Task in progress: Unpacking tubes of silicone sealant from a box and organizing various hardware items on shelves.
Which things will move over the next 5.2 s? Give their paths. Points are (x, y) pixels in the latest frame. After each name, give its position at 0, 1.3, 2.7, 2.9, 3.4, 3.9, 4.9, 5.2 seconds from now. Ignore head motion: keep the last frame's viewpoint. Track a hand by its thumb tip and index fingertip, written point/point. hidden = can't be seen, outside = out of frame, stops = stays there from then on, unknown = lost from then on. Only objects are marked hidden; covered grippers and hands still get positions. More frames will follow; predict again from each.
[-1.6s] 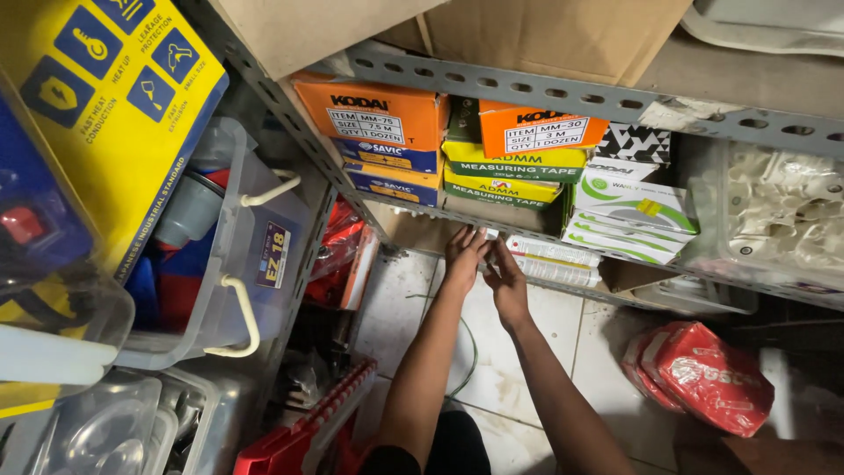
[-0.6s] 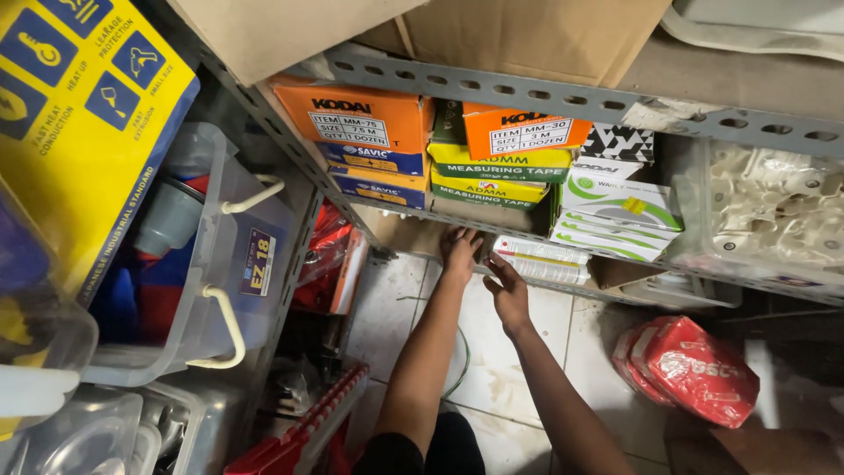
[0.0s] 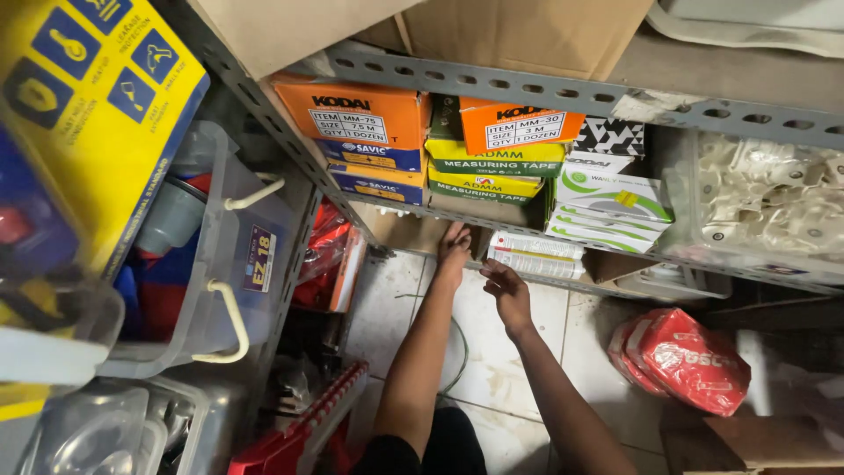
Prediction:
left hand: (470, 238)/(462, 221) (601, 438)/(604, 418) outside outside outside outside outside/(742, 472) (659, 452)/(664, 441)
right hand: (489, 283)/(490, 260) (645, 452)/(653, 427) outside outside outside outside outside outside

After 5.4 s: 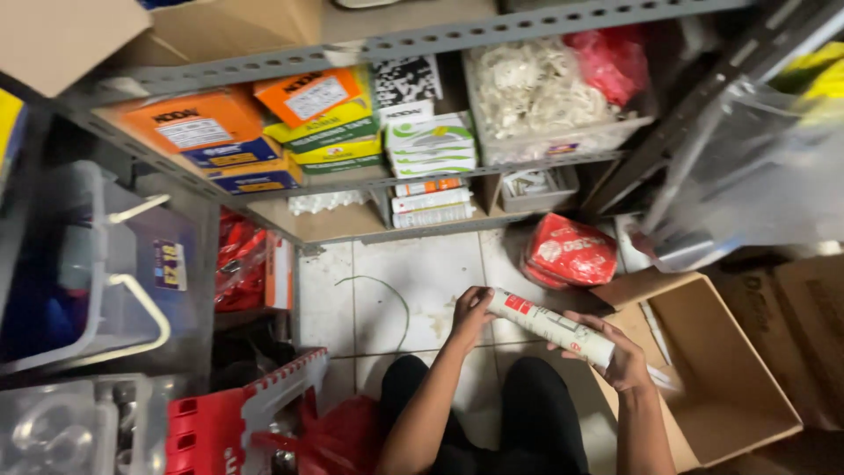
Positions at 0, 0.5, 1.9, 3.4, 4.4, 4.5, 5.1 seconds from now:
white sealant tube with red label: (550, 327) (445, 291) (287, 243) (250, 192) (249, 179) (249, 177) hidden
left hand: (490, 293)/(494, 293) (395, 303)/(402, 297) (316, 277)/(310, 277) (248, 198)/(261, 207) (262, 185)/(249, 179) (260, 187)/(250, 177) (271, 170)/(256, 165)
right hand: (606, 326)/(571, 315) (479, 291)/(472, 292) (283, 254)/(289, 239) (260, 208)/(252, 189) (276, 190)/(276, 182) (275, 183)/(274, 180) (274, 172)/(277, 179)

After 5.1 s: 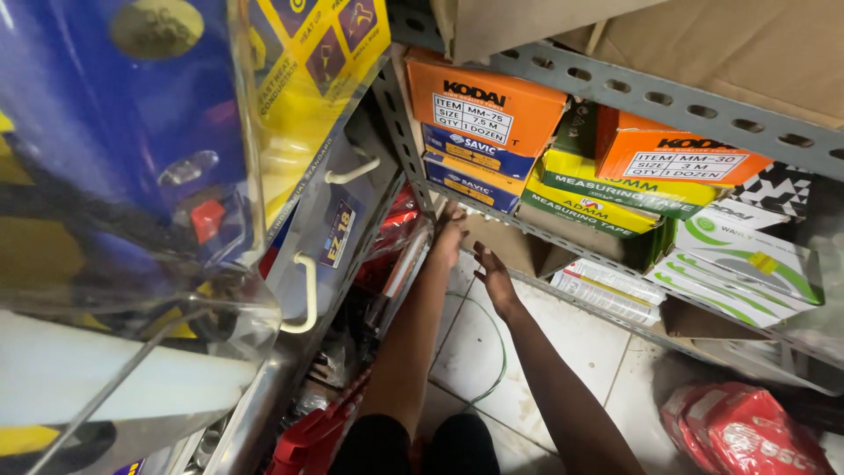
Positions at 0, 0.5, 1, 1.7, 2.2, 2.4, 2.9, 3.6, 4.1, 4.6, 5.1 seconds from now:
left hand: (467, 215)/(453, 198) (464, 241)/(460, 228) (486, 381)/(487, 370) outside outside outside outside outside outside outside outside
right hand: (486, 244)/(476, 243) (503, 267)/(493, 263) (528, 378)/(521, 366) outside outside outside outside outside outside outside outside

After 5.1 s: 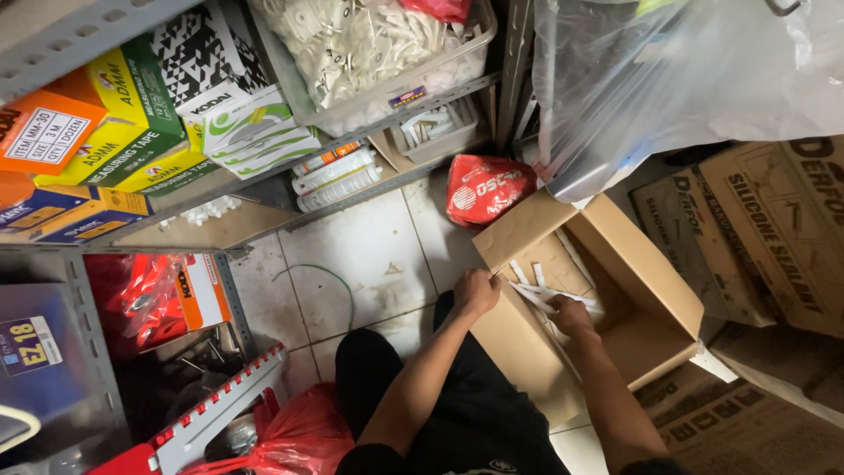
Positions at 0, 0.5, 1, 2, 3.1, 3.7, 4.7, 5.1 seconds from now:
Derfoe silicone sealant cardboard box: (585, 298) (583, 299) (582, 305) (598, 312) (605, 302) (611, 299) (576, 312) (568, 321)
white plastic nozzles: (541, 297) (537, 298) (547, 300) (706, 375) stops
left hand: (494, 278)/(493, 285) (497, 276)/(493, 284) (504, 285)/(489, 293) (518, 276)/(512, 280) (562, 295)/(565, 288) (575, 306)/(579, 285) (508, 334)/(529, 312) (495, 338)/(515, 316)
right hand: (549, 317)/(548, 304) (543, 322)/(542, 308) (555, 318)/(558, 305) (571, 366)/(574, 353) (607, 338)/(607, 328) (689, 370)/(734, 368) (663, 367)/(680, 361) (658, 367)/(672, 368)

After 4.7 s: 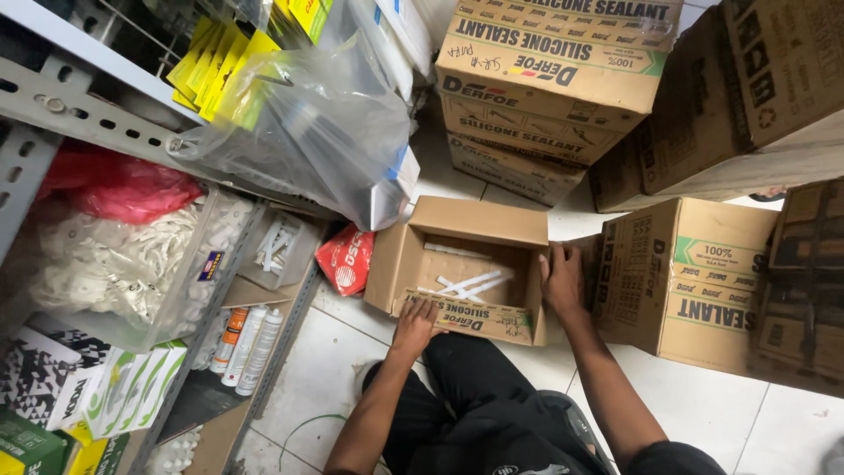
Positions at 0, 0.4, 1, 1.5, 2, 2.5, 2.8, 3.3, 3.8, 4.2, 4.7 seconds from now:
Derfoe silicone sealant cardboard box: (468, 270) (468, 282) (468, 289) (458, 279) (463, 274) (457, 276) (459, 278) (470, 272) (470, 264) (472, 259) (471, 256)
left hand: (443, 331)/(439, 302) (438, 341)/(435, 313) (435, 343)/(433, 316) (411, 307)/(410, 302) (382, 285)/(366, 285) (377, 319)/(367, 325) (371, 308)/(375, 332) (433, 299)/(398, 265) (425, 269)/(393, 226) (427, 261)/(397, 214) (424, 259)/(393, 209)
right hand: (541, 256)/(549, 241) (535, 261)/(545, 253) (555, 272)/(558, 275) (518, 266)/(537, 247) (486, 295)/(514, 253) (493, 289)/(508, 243) (492, 286)/(507, 242) (509, 260)/(505, 240) (519, 246)/(528, 204) (519, 250)/(535, 192) (512, 248)/(534, 192)

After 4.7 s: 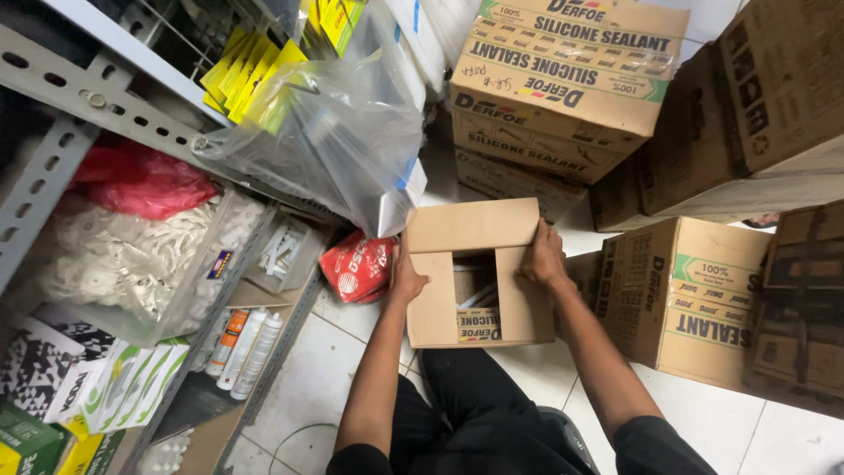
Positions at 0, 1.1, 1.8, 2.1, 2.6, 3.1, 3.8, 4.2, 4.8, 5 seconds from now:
Derfoe silicone sealant cardboard box: (477, 278) (481, 290) (485, 305) (486, 311) (485, 312) (484, 313) (484, 312) (475, 294) stops
left hand: (431, 279)/(404, 229) (436, 286)/(416, 241) (437, 284)/(414, 251) (435, 297)/(419, 254) (429, 292)/(420, 267) (427, 295)/(406, 277) (424, 292)/(426, 297) (414, 292)/(415, 299) stops
right hand: (518, 273)/(542, 220) (531, 288)/(553, 237) (529, 297)/(564, 266) (540, 308)/(563, 278) (534, 325)/(555, 287) (545, 304)/(557, 285) (564, 301)/(564, 304) (546, 276)/(554, 265) (554, 268)/(559, 261) (564, 263)/(576, 253)

